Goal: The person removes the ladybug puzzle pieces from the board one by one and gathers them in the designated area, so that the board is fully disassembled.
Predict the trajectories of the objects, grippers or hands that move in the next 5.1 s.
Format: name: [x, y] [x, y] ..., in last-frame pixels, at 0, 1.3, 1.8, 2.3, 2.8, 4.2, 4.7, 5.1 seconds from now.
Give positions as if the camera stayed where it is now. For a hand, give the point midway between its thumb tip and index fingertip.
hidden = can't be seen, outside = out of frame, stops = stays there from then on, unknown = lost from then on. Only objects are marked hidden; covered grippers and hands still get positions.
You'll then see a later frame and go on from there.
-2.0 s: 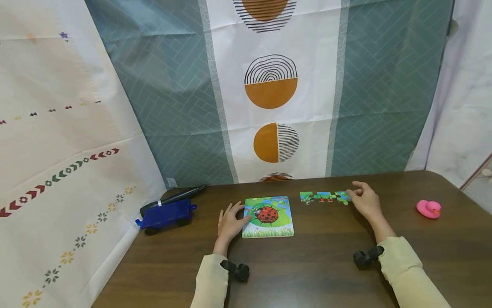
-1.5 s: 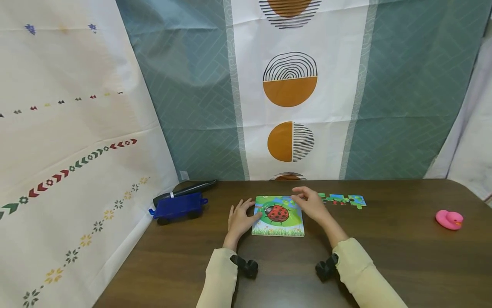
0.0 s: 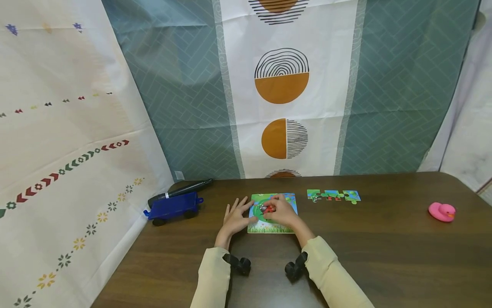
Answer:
green puzzle piece with ladybug head: [258, 211] [258, 212] [258, 211] [259, 210] [258, 210] [303, 203] [314, 207] [314, 207]
right hand: [260, 212] [260, 211] [260, 209] [260, 207] [260, 207] [302, 197] [315, 203] [315, 203]

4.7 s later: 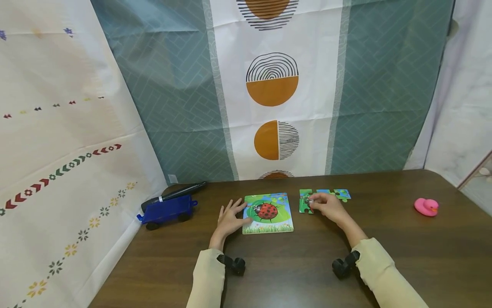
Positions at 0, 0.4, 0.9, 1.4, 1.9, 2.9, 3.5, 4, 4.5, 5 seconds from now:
right hand: [308, 202] [307, 202] [310, 203] [311, 203] [310, 203] [311, 204] [303, 197] [271, 202] [267, 211] [267, 211]

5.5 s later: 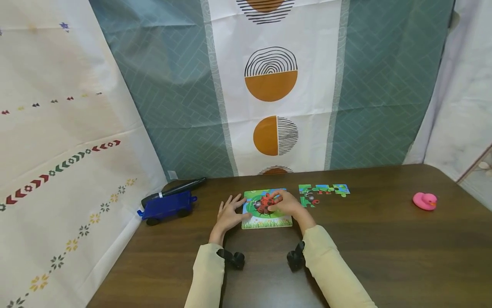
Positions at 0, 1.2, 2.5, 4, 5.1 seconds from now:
red puzzle piece with ladybug body: [268, 201] [270, 194] [328, 200] stops
right hand: [267, 204] [271, 194] [329, 196] [329, 199] [324, 194]

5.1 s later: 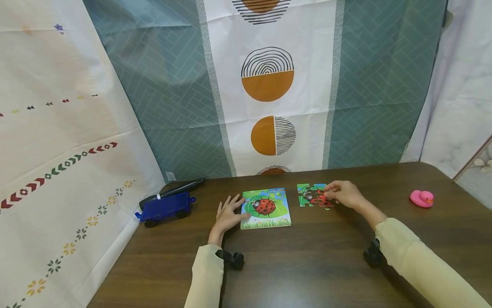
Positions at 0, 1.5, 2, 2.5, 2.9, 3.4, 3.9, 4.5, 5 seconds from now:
light green puzzle piece with red tab: [281, 206] [281, 206] [278, 204] [279, 204] [280, 203] [279, 204] [279, 203] [280, 200] [298, 183]
right hand: [323, 193] [278, 206] [278, 205] [278, 204] [276, 203] [281, 206] [281, 206] [280, 201] [298, 180]

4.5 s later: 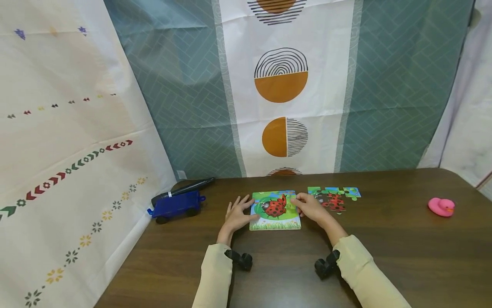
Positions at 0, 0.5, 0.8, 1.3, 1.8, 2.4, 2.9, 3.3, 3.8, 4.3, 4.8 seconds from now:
light green puzzle piece with red tab: [290, 202] [308, 186] [336, 184] [357, 196] [361, 203] [358, 205] stops
right hand: [291, 203] [309, 183] [337, 181] [360, 192] [362, 199] stops

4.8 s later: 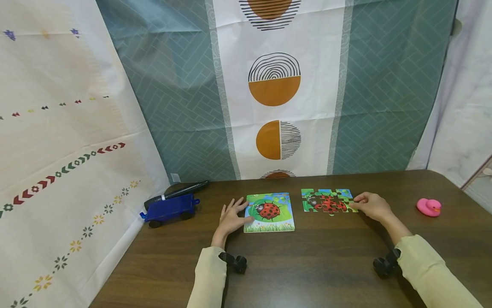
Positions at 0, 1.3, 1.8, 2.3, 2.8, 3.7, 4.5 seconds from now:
right hand: [352, 204] [306, 204] [262, 213] [256, 219] [254, 224] [254, 223] [255, 219]

